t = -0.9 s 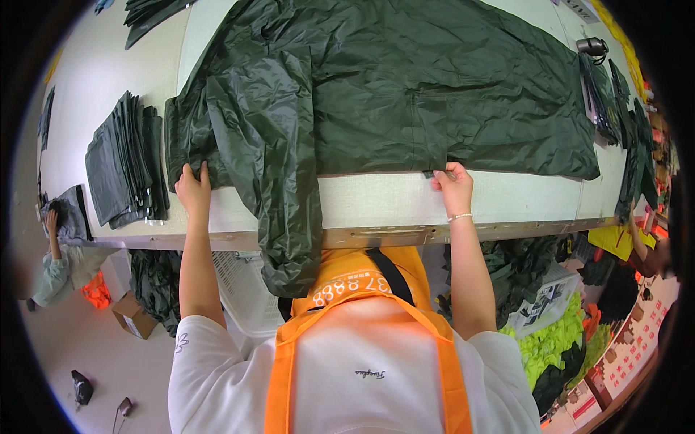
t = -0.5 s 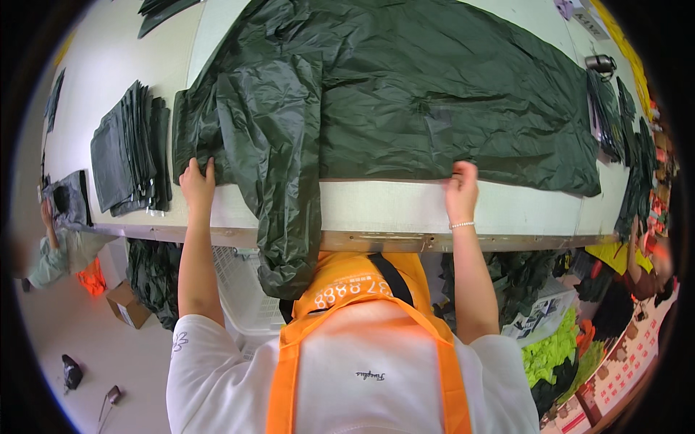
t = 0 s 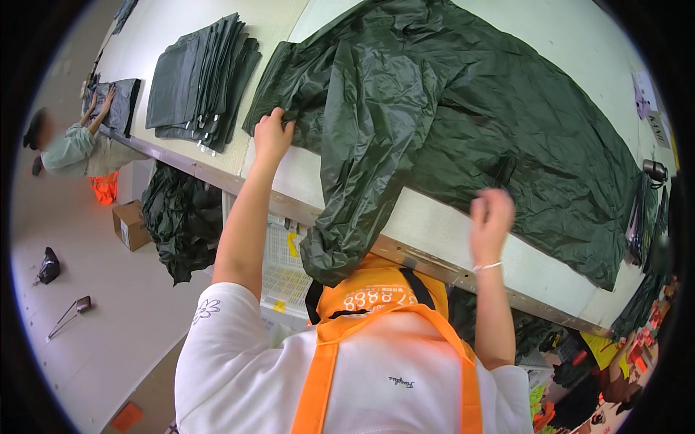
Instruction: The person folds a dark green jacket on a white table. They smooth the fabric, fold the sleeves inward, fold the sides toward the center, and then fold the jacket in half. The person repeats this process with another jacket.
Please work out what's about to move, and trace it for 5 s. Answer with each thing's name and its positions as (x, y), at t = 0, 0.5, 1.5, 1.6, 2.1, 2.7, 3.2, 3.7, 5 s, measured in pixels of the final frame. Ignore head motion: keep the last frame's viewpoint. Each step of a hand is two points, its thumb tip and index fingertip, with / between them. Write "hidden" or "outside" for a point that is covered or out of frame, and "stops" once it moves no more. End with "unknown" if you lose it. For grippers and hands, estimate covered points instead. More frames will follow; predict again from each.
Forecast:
dark green jacket: (445, 125) (470, 129) (534, 158) (548, 165) (513, 150) (497, 161) (484, 156) (548, 191) (459, 206)
left hand: (292, 121)/(282, 113) (286, 123)/(281, 116) (446, 155)/(455, 116) (423, 162)/(431, 122) (384, 144)/(388, 109) (354, 163)/(352, 125) (390, 28)/(354, 9) (232, 83)/(225, 75) (329, 196)/(299, 176)
right hand: (469, 205)/(477, 200) (531, 226)/(539, 216) (587, 234)/(601, 224) (563, 231)/(576, 213) (543, 208)/(559, 188) (603, 258)/(608, 256) (598, 155)/(595, 130) (624, 260)/(631, 234) (615, 227)/(621, 227)

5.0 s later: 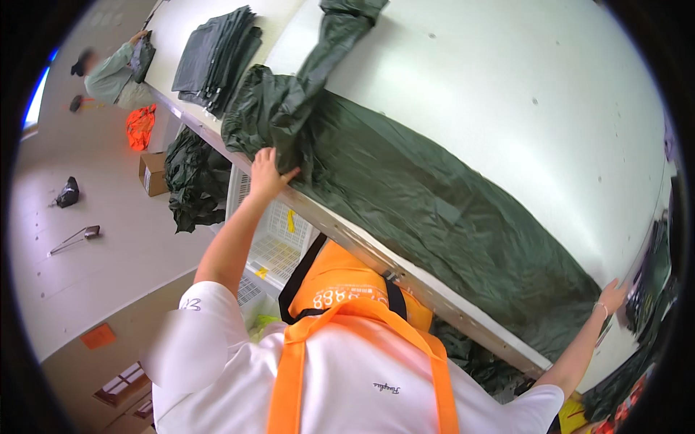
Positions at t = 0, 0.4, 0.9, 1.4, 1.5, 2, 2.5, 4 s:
dark green jacket: (418, 201) (387, 169) (316, 139) (386, 178) (385, 178) (320, 160) (388, 174) (478, 193)
left hand: (296, 170)/(273, 149) (301, 182)/(283, 148) (268, 156)/(266, 149) (299, 134)/(297, 121) (296, 136)/(295, 121) (275, 69)/(281, 61) (269, 68)/(274, 56) (493, 212)/(503, 174)
right hand: (615, 273)/(622, 275) (406, 28)/(408, 7) unknown

